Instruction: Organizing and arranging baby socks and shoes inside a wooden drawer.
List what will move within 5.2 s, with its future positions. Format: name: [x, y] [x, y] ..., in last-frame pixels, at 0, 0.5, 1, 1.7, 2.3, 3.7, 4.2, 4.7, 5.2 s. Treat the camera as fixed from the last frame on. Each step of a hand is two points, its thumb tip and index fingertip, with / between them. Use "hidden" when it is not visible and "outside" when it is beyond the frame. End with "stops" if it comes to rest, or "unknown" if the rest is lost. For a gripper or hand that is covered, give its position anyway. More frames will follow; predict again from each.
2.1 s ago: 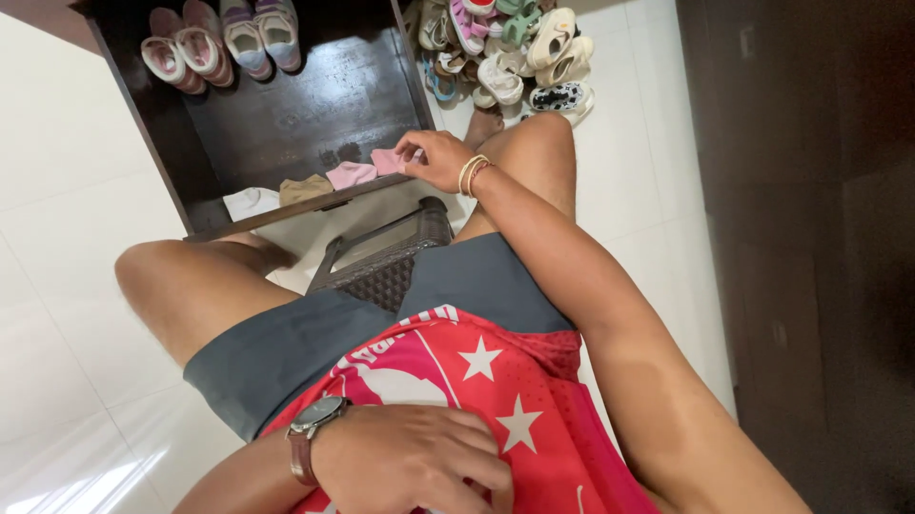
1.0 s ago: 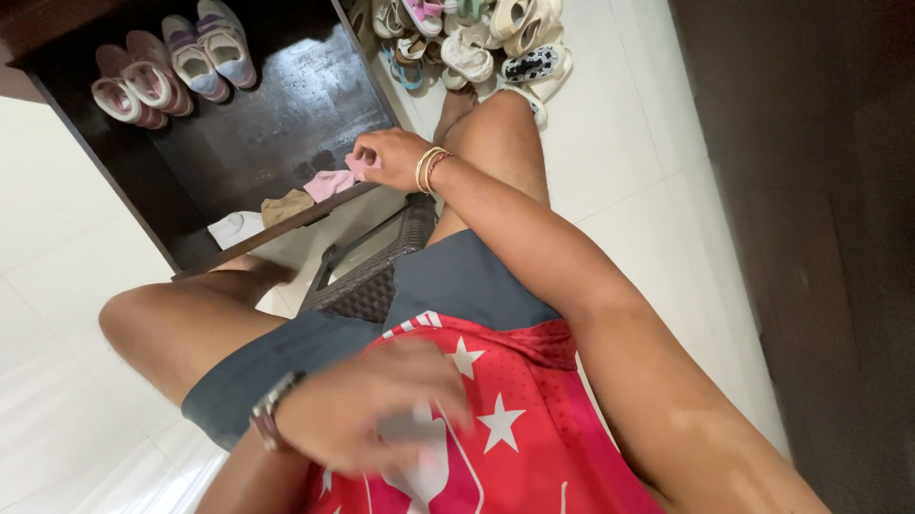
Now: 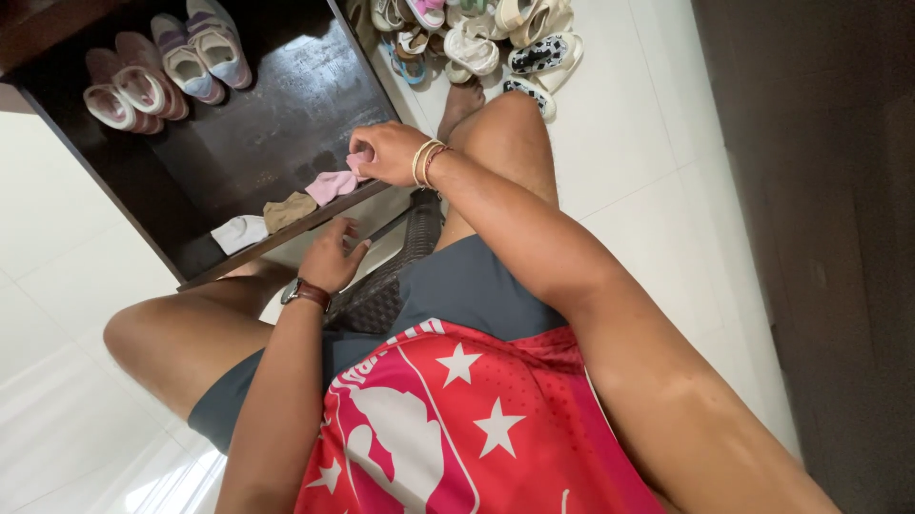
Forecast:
darker pink baby sock: [359, 161] [359, 161] [360, 160] [378, 156] stops
cream baby shoe: [516, 10] [516, 10] [516, 10] [516, 10] [516, 10] outside [267, 151] [266, 188] [266, 183]
cream baby shoe: [543, 21] [543, 21] [543, 21] [543, 21] [543, 21] hidden [274, 131] [257, 175] [242, 184]
left hand: [366, 243]/[356, 225] [367, 244]/[358, 225] [369, 244]/[360, 225] [369, 248]/[360, 229] [372, 247]/[367, 233] [376, 228]/[377, 214] [272, 207]/[265, 184] [296, 211]/[299, 210] [294, 203]/[299, 207]
right hand: [360, 172]/[355, 156] [360, 169]/[354, 154] [361, 168]/[354, 154] [384, 88]/[380, 70] [538, 53]/[548, 33] outside [320, 192]/[320, 184] [316, 217]/[320, 215] [303, 231]/[297, 223]

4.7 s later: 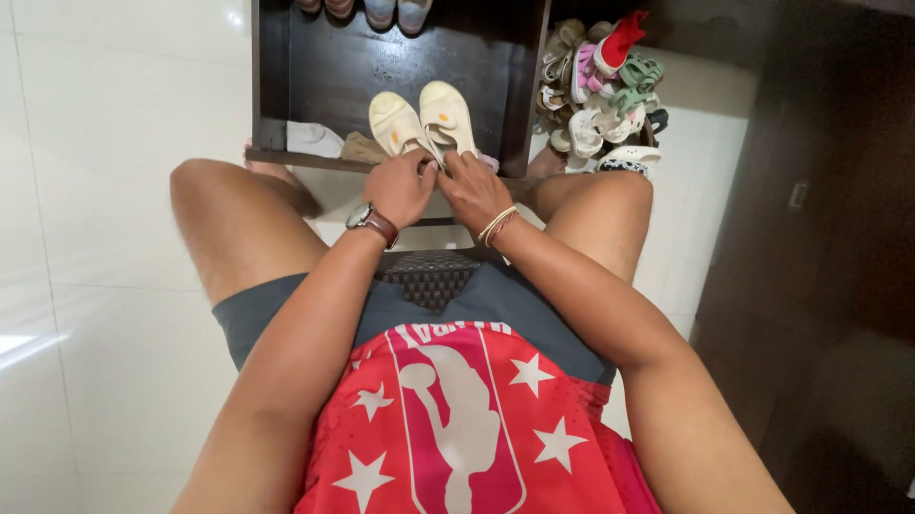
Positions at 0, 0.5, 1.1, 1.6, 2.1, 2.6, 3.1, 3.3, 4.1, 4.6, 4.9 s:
cream baby shoe: [397, 128] [401, 126] [424, 133] [426, 145] [429, 149] [428, 143] [442, 162] [435, 154] stops
cream baby shoe: [448, 121] [451, 121] [467, 137] [463, 149] [473, 143] [469, 137] [473, 148] [469, 156] [467, 166] [465, 166] [463, 160]
left hand: [435, 166]/[431, 165] [438, 159]/[433, 164] [439, 173]/[436, 184] [444, 185]/[433, 197] [445, 182]/[434, 185] [445, 179]/[434, 183] [448, 181]/[440, 190] [440, 175]/[434, 178] [450, 181]/[438, 185] [460, 190]/[442, 196] [455, 191]/[442, 197]
right hand: [442, 180]/[444, 182] [438, 186]/[435, 177] [452, 173]/[466, 154] [470, 174]/[483, 138] [476, 171]/[478, 150] [484, 160]/[476, 138] [482, 162]/[478, 147] [481, 166]/[477, 150] stops

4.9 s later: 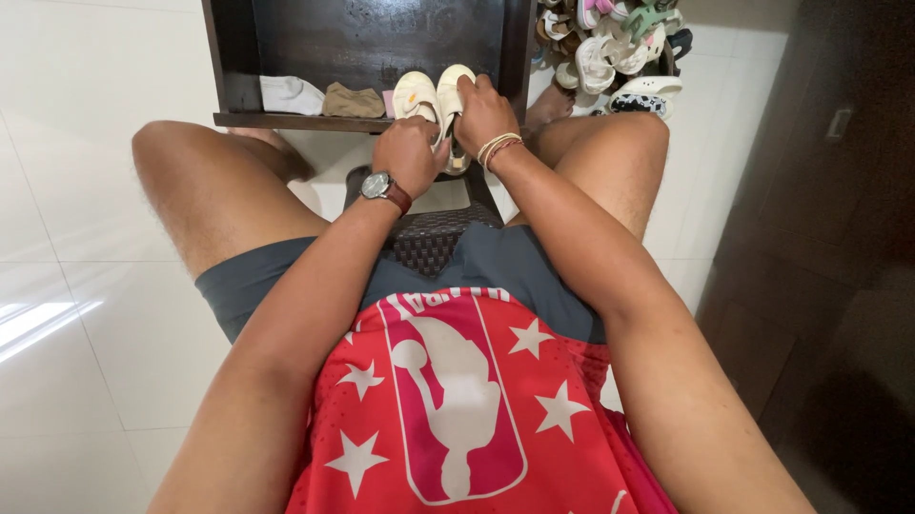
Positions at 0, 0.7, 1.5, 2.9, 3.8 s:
cream baby shoe: [416, 103] [395, 91] [397, 80] [412, 62] [424, 58]
cream baby shoe: [453, 103] [442, 89] [444, 82] [458, 65] [466, 61]
left hand: [445, 141]/[432, 148] [424, 132]/[417, 131] [422, 122]/[419, 123] [422, 122]/[427, 117] [445, 137]/[435, 113]
right hand: [472, 114]/[463, 94] [437, 124]/[443, 129] [425, 126]/[434, 121] [432, 91]/[463, 114] [451, 101]/[453, 84]

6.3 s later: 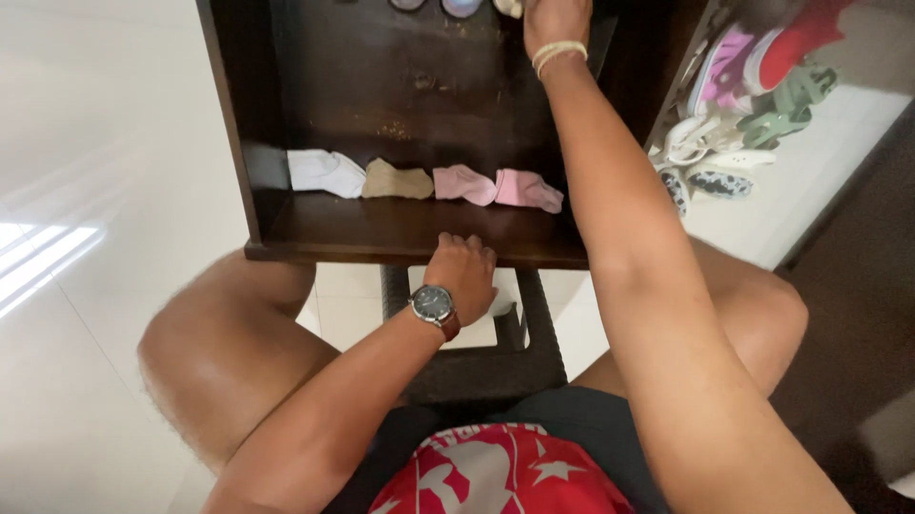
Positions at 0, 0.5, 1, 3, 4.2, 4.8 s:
green baby sandal: [772, 126] [772, 126] [772, 126] [772, 126] [486, 280] [468, 259]
green baby sandal: [803, 87] [803, 87] [803, 87] hidden [558, 355] [538, 326]
left hand: [494, 291]/[480, 259] [497, 289]/[477, 265] [496, 279]/[476, 253] [538, 286]/[538, 267] [486, 328]/[478, 308] [478, 313]/[463, 308]

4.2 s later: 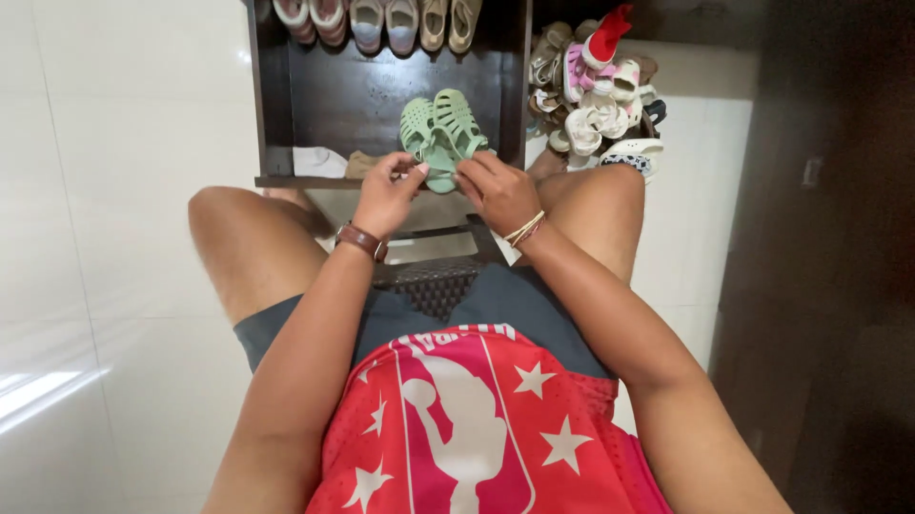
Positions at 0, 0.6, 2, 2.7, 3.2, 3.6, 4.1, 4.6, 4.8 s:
green baby sandal: [419, 133] [411, 141] [422, 155] [419, 133] [454, 141] [453, 150] [457, 140] [457, 146] [455, 147]
green baby sandal: [457, 128] [454, 151] [472, 141] [469, 147] [454, 179] stops
left hand: [423, 166]/[418, 161] [421, 174]/[410, 168] [431, 182]/[421, 178] [404, 168]/[410, 169] [431, 172]/[431, 180] [427, 172]/[428, 179] [429, 173]/[431, 182] [436, 172]/[438, 179] [434, 172]/[438, 178]
right hand: [457, 176]/[457, 168] [472, 168]/[477, 147] [495, 144]/[490, 158] [493, 148]/[476, 146] [474, 165]/[464, 160] [465, 175]/[466, 175] [474, 178]/[459, 158] stops

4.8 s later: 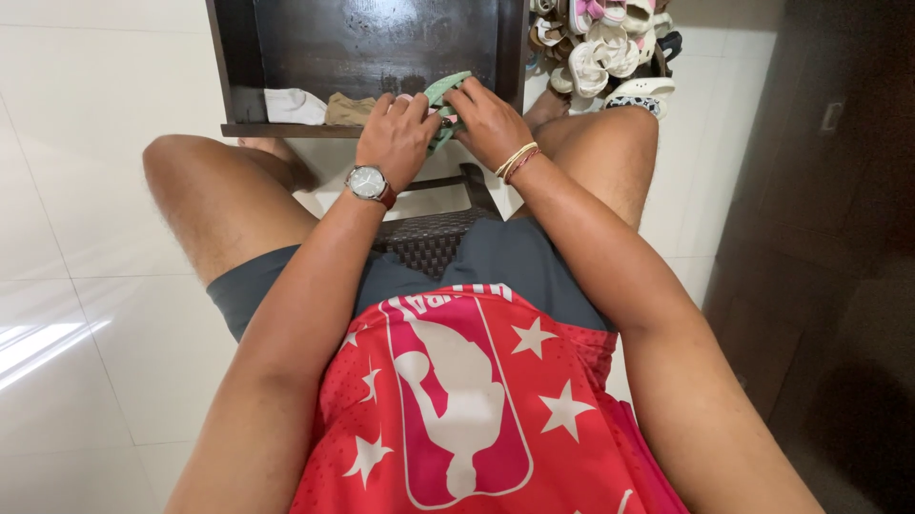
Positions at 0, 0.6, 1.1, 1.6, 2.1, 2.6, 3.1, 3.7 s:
green baby sandal: [446, 89] [445, 95] [435, 90] [442, 89] [440, 87] [439, 85] [438, 87] outside
green baby sandal: [440, 134] [443, 130] [430, 128] [436, 130] [433, 129] [429, 129] [435, 114] outside
left hand: [422, 118]/[427, 125] [425, 118]/[427, 127] [402, 112]/[412, 121] [411, 112]/[421, 123] [410, 112]/[420, 120] [405, 110]/[420, 121] [404, 90]/[415, 86] [408, 121]/[400, 108]
right hand: [462, 128]/[449, 100] [450, 135]/[452, 108] [446, 136]/[439, 98] [450, 134]/[449, 105] [444, 130]/[450, 106] [444, 128]/[441, 99] [439, 122]/[455, 104] [453, 22]/[481, 36]

